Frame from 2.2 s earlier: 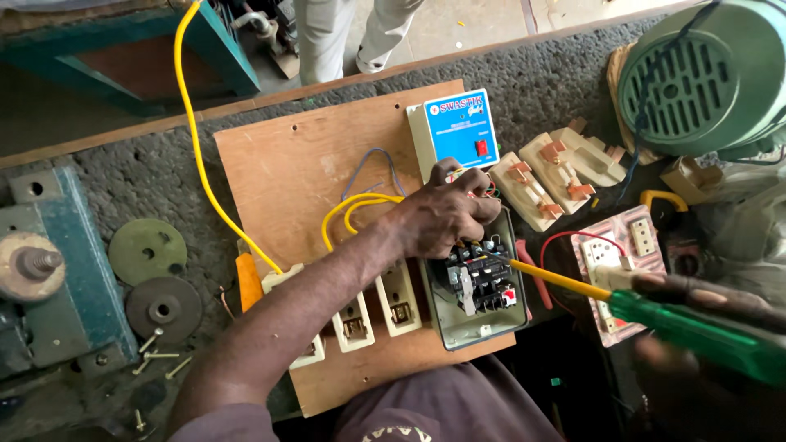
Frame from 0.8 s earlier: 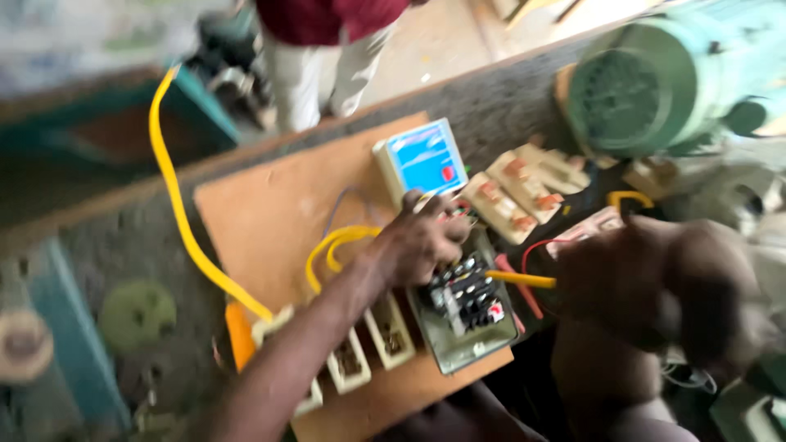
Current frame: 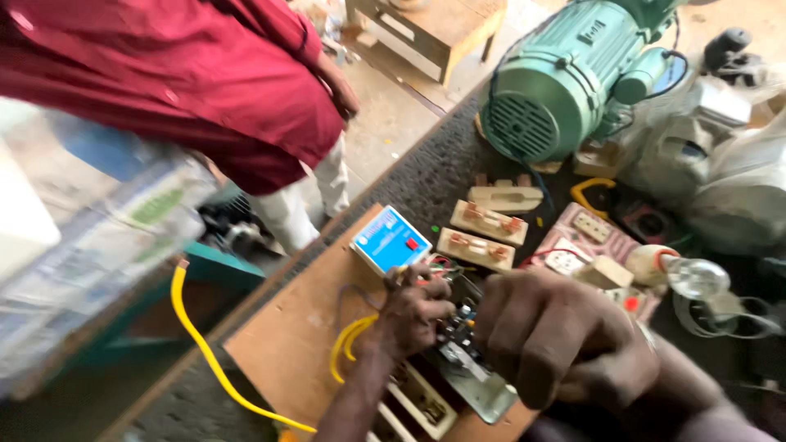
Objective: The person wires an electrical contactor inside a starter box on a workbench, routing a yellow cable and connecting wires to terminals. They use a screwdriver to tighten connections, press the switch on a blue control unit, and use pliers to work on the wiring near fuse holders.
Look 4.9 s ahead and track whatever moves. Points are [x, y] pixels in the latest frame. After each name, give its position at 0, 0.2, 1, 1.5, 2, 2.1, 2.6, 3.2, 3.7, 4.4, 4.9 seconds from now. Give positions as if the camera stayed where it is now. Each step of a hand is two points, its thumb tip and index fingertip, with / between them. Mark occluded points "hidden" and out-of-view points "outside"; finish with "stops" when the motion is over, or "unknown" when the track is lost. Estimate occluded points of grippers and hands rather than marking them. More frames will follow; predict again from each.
green-handled screwdriver with yellow shaft: [512, 320] [510, 322] [566, 325] [574, 329] [589, 341] [579, 334] [574, 332] [581, 336] [631, 385] [544, 287] [522, 328]
left hand: [436, 317]/[449, 319] [441, 324]/[453, 318] [450, 323]/[453, 325] [455, 324]/[457, 328] [461, 321]/[465, 326] [459, 319]/[464, 323] [459, 324]/[463, 324] [456, 324]/[462, 322] [459, 327]/[463, 331] [431, 303]/[439, 302] [387, 317]/[385, 311]
right hand: [579, 384]/[555, 394] [582, 345]/[556, 365] [643, 359]/[619, 350] [623, 363]/[605, 348] [621, 357]/[605, 338] [623, 364]/[607, 342] [610, 329]/[596, 305] [625, 342]/[613, 310] [651, 360]/[643, 324] [492, 233]/[493, 206] [458, 278]/[458, 266]

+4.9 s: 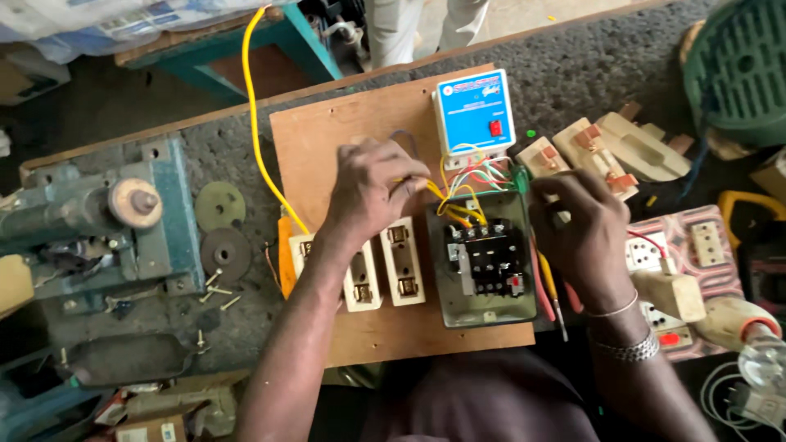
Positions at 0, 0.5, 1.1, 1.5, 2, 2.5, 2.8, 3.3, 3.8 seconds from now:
thin yellow wire: [452, 152] [453, 160] [437, 148] [419, 147] [384, 162] stops
left hand: [429, 185]/[431, 178] [462, 177]/[451, 164] [439, 156]/[423, 153] [414, 137]/[406, 139] [380, 183]/[370, 151] [352, 207]/[376, 194] [369, 184]/[370, 179] [378, 173]/[369, 168] [404, 160]/[400, 161]
right hand: [526, 195]/[536, 184] [500, 209]/[499, 202] [508, 221]/[507, 207] [503, 227]/[494, 208] [448, 194]/[446, 180] [434, 167]/[425, 169] [427, 163]/[423, 165] [423, 171]/[417, 160] [414, 168]/[423, 158]

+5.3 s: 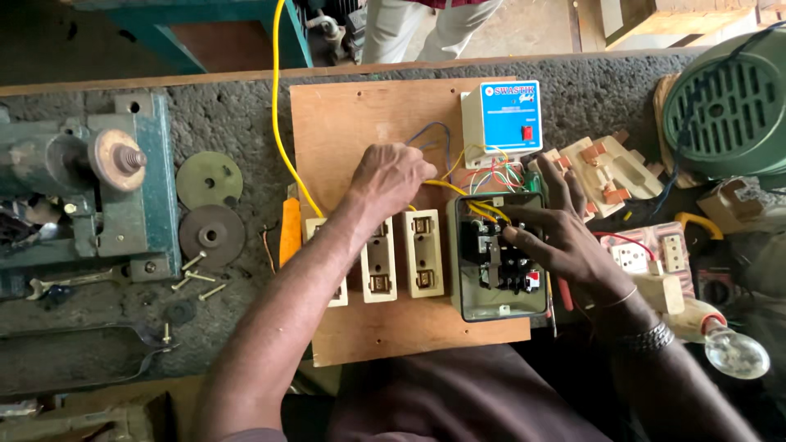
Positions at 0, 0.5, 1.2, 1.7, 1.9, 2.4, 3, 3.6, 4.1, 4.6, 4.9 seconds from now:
thin grey-blue wire: [435, 124] [437, 123] [437, 122] [435, 122] [435, 122] [431, 123] [438, 118] [435, 116] [405, 126] [416, 123] [423, 120]
left hand: [418, 171]/[423, 181] [448, 185]/[454, 179] [456, 170]/[452, 171] [452, 184]/[458, 170] [447, 185]/[453, 180] [435, 174]/[440, 168] [421, 183]/[425, 176] [418, 169]/[423, 163] [385, 166]/[379, 155] [394, 166]/[383, 154] [388, 156]/[387, 151]
right hand: [510, 240]/[503, 207] [493, 238]/[500, 220] [468, 237]/[484, 217] [524, 219]/[513, 201] [510, 230]/[508, 207] [500, 222]/[498, 206] [464, 228]/[464, 199] [465, 208]/[466, 186] [420, 159]/[419, 159] [403, 171]/[408, 161] [421, 165]/[407, 143]

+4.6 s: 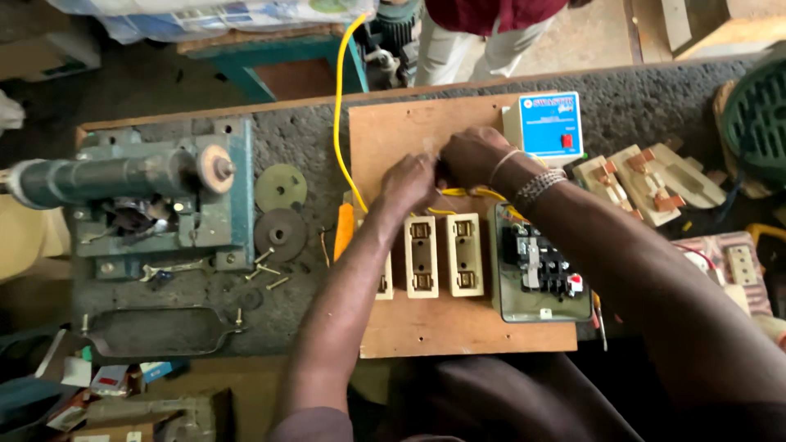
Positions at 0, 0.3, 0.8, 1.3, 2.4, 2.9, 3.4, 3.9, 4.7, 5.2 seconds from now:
long yellow cable: [338, 120] [338, 120] [338, 120] [338, 120] [338, 120] [338, 120] [338, 120] [380, 92] [478, 152] [415, 136]
thin grey-blue wire: [462, 137] [468, 135] [481, 130] stops
left hand: [442, 180]/[431, 169] [435, 170]/[435, 166] [444, 168]/[450, 174] [494, 195]/[500, 190] [504, 197]/[519, 195] [499, 230]/[516, 219] [452, 210]/[464, 192] [379, 94]/[383, 99] [470, 136]/[465, 154] [499, 138]/[487, 142]
right hand: [449, 183]/[454, 174] [467, 178]/[454, 158] [537, 197]/[540, 187] [504, 249]/[513, 209] [557, 240]/[552, 216] [591, 213]/[578, 193] [610, 240]/[611, 218] [575, 195]/[575, 169] [546, 196]/[542, 202] [541, 171]/[540, 168]

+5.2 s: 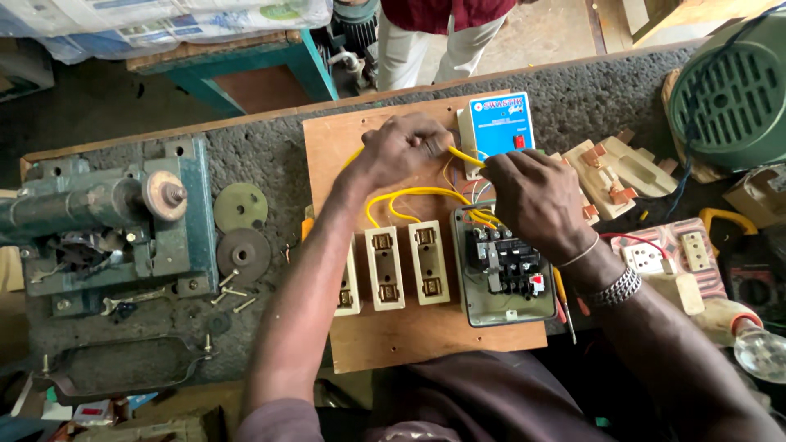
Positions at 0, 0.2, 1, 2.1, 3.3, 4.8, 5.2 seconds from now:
long yellow cable: [366, 147] [366, 146] [369, 144] [373, 148] [374, 144] [379, 142] [392, 146]
left hand: [452, 143]/[443, 146] [457, 158]/[457, 150] [441, 174]/[441, 170] [442, 191]/[464, 198] [451, 208]/[469, 196] [441, 186]/[461, 189] [449, 193]/[470, 197]
right hand: [494, 175]/[493, 171] [496, 182]/[494, 175] [473, 181]/[480, 173] [499, 235]/[492, 217] [425, 259]/[415, 199] [462, 238]/[466, 206] [473, 240]/[477, 214]

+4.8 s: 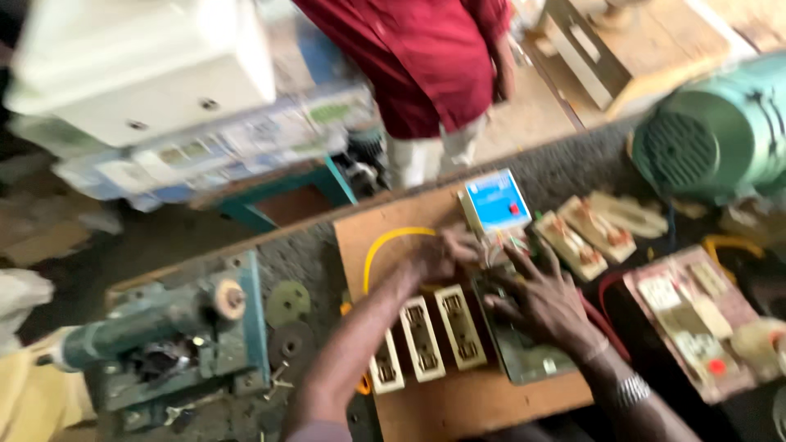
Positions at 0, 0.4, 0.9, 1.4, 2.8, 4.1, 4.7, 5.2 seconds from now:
left hand: [459, 261]/[478, 261] [468, 266]/[487, 266] [479, 274]/[485, 271] [489, 273]/[507, 271] [463, 263]/[470, 261] [479, 263]/[484, 261] [478, 254]/[482, 253] [475, 258]/[478, 252]
right hand: [487, 303]/[485, 275] [496, 303]/[496, 279] [507, 298]/[496, 277] [528, 302]/[511, 276] [476, 268]/[480, 256] [496, 276]/[506, 252] [504, 277]/[517, 273] [514, 277]/[517, 274]

